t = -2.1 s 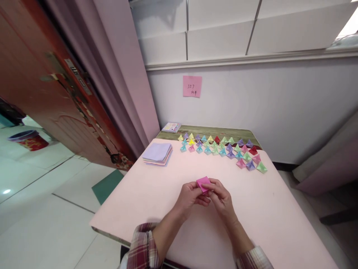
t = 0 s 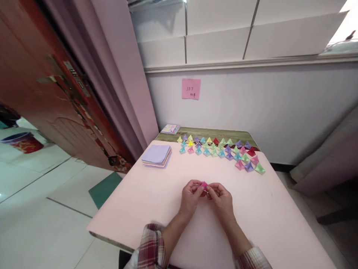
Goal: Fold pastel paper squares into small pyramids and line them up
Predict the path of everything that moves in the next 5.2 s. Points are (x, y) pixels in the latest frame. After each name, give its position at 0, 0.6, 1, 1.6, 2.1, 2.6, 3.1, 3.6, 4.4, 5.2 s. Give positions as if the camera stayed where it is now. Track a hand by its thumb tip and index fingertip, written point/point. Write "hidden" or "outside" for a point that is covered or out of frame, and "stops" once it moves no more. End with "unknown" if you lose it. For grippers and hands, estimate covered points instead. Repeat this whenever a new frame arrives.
magenta origami pyramid: (204, 186) (204, 190) (204, 194) (205, 191) (206, 185) (206, 185) (203, 184) (205, 190) (201, 190) (203, 188)
left hand: (204, 187)/(203, 185) (205, 185)/(205, 191) (207, 189)/(205, 194) (201, 181)/(201, 187) (206, 189)/(203, 191) (207, 189)/(202, 188) (203, 185)/(204, 190) (204, 186)/(205, 194) (206, 191)/(199, 182) (206, 193)/(206, 194)

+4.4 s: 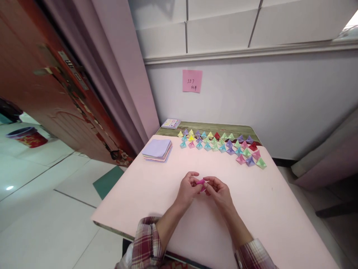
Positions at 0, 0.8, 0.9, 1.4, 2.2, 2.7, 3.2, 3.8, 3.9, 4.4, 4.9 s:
magenta origami pyramid: (201, 184) (203, 182) (203, 181) (204, 179) (203, 181) (205, 181) (205, 182) (204, 185) (203, 186) (204, 190) (207, 190)
left hand: (206, 184)/(199, 176) (206, 186)/(206, 187) (205, 186)/(205, 188) (204, 182)/(207, 184) (208, 184)/(209, 185) (206, 182)/(204, 183) (204, 181)/(203, 183) (204, 184)/(204, 184) (204, 184)/(204, 186) (195, 176)/(194, 177) (194, 186)/(197, 182)
right hand: (205, 184)/(204, 181) (207, 187)/(206, 185) (207, 187)/(205, 186) (212, 187)/(205, 186) (206, 185)/(203, 178) (206, 185)/(205, 178) (206, 184)/(204, 183) (206, 185)/(205, 187) (206, 185)/(205, 189) (214, 179)/(211, 181) (208, 197)/(211, 186)

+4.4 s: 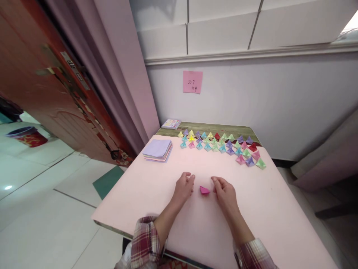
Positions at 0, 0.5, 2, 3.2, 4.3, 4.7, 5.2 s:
left hand: (195, 176)/(194, 177) (194, 186)/(197, 182) (196, 188)/(204, 188) (195, 190)/(202, 191) (200, 188)/(202, 188) (203, 186)/(204, 189) (203, 187)/(205, 190)
right hand: (214, 180)/(211, 182) (208, 197)/(211, 186) (213, 187)/(206, 187) (212, 191)/(205, 189) (208, 189)/(208, 190) stops

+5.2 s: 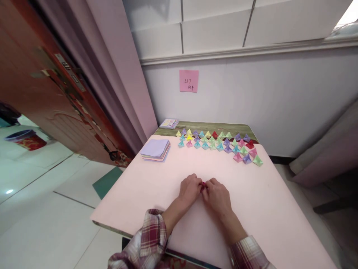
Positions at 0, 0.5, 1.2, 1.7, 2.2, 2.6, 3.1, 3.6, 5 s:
magenta origami pyramid: (202, 186) (206, 179) (227, 154) (228, 157) stops
lavender paper square: (155, 147) (155, 147) (155, 147) (155, 147) (155, 147) (155, 147) (155, 147) (155, 147) (168, 145)
left hand: (200, 186)/(203, 188) (203, 178)/(205, 180) (227, 154)/(226, 157) (199, 165)/(199, 170) (156, 155)/(155, 151) (161, 158)/(158, 146) (161, 158)/(158, 152) (160, 160)/(157, 154) (166, 158)/(170, 157)
right hand: (207, 187)/(206, 190) (223, 183)/(221, 180) (241, 182)/(238, 182) (238, 178)/(236, 180) (233, 179)/(233, 181) (232, 179)/(232, 181) (233, 180)/(232, 182) (233, 181)/(233, 183) (234, 183)/(235, 184)

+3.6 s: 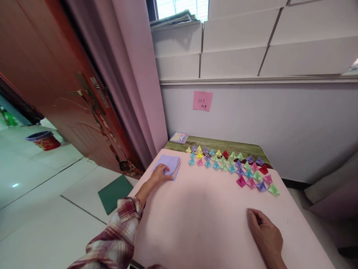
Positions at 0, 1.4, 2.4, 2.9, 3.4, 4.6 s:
lavender paper square: (167, 164) (182, 165) (221, 205) (220, 203) (222, 205) (214, 198)
left hand: (173, 178)/(169, 172) (180, 179)/(184, 178) (208, 205)/(207, 193) (216, 214)/(219, 214) (215, 213)/(218, 213) (213, 198)/(211, 204)
right hand: (251, 212)/(250, 213) (252, 214)/(251, 214) (234, 210)/(236, 209) (226, 207)/(234, 203) (229, 202)/(232, 196) (228, 202)/(225, 203)

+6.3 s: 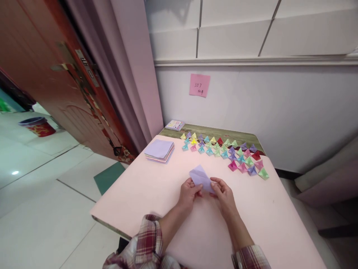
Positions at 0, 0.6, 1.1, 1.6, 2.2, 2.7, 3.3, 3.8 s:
lavender paper square: (201, 179) (207, 183) (202, 186) (202, 187) (203, 189) (203, 187) (203, 190) (204, 186)
left hand: (204, 184)/(201, 180) (198, 180)/(202, 181) (198, 178)/(196, 178) (198, 180)/(198, 178) (203, 183)/(200, 182) (205, 188)/(203, 187) (202, 191)/(205, 187) (205, 190)/(201, 181)
right hand: (211, 184)/(211, 180) (212, 184)/(211, 189) (207, 187)/(206, 191) (206, 188)/(205, 192) (206, 189)/(204, 192) (209, 186)/(207, 183) (207, 190)/(205, 189) (206, 190)/(206, 190)

